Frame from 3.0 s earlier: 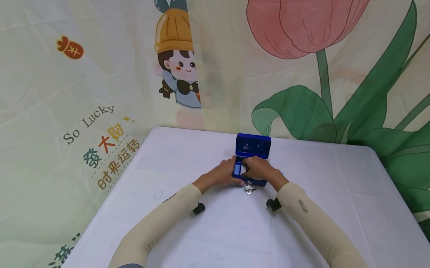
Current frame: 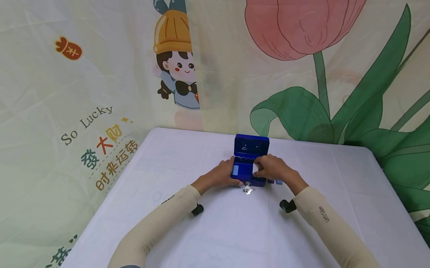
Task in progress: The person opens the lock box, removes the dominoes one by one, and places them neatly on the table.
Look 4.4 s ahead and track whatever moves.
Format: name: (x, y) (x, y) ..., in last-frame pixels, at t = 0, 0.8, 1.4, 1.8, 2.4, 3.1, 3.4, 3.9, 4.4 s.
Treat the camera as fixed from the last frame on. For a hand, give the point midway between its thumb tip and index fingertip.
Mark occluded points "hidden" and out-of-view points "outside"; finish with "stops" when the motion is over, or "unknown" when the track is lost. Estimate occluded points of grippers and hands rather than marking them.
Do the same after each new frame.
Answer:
white domino: (255, 168) (259, 167) (263, 167) (265, 167) (270, 168) (274, 170) (276, 170) (279, 172) (282, 175)
right hand: (242, 169) (246, 168) (249, 168) (251, 168) (257, 169) (260, 172) (262, 172) (264, 174) (268, 176)

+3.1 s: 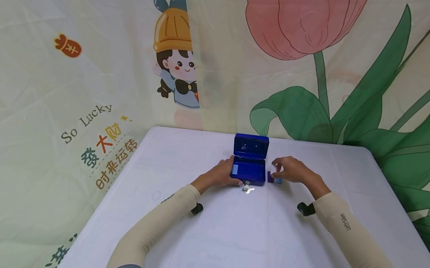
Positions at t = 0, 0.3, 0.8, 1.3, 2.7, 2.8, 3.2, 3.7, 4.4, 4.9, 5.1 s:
white domino: (273, 169) (276, 170) (278, 171) (282, 174) (286, 178) (286, 178) (287, 178) hidden hidden hidden (287, 177)
right hand: (259, 171) (262, 171) (264, 173) (267, 175) (272, 179) (272, 179) (273, 179) (268, 174) (243, 169) (229, 169) (226, 169)

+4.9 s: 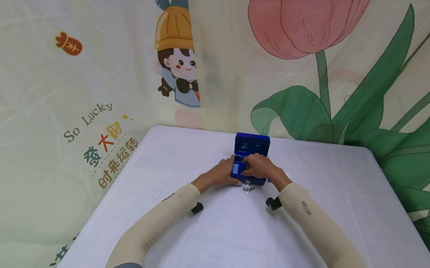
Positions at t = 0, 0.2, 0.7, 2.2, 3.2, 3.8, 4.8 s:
light blue domino: (235, 168) (235, 168) (235, 168) (236, 168) (244, 166) (248, 166) (257, 166)
right hand: (230, 169) (227, 168) (225, 167) (223, 168) (231, 167) (236, 166) (244, 167)

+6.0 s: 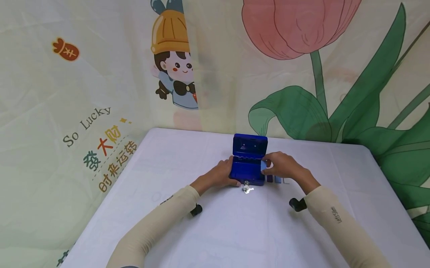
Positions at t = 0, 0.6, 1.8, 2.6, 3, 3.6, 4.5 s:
light blue domino: (263, 166) (272, 167) (287, 167) (292, 171) stops
right hand: (251, 166) (258, 168) (273, 169) (279, 173) stops

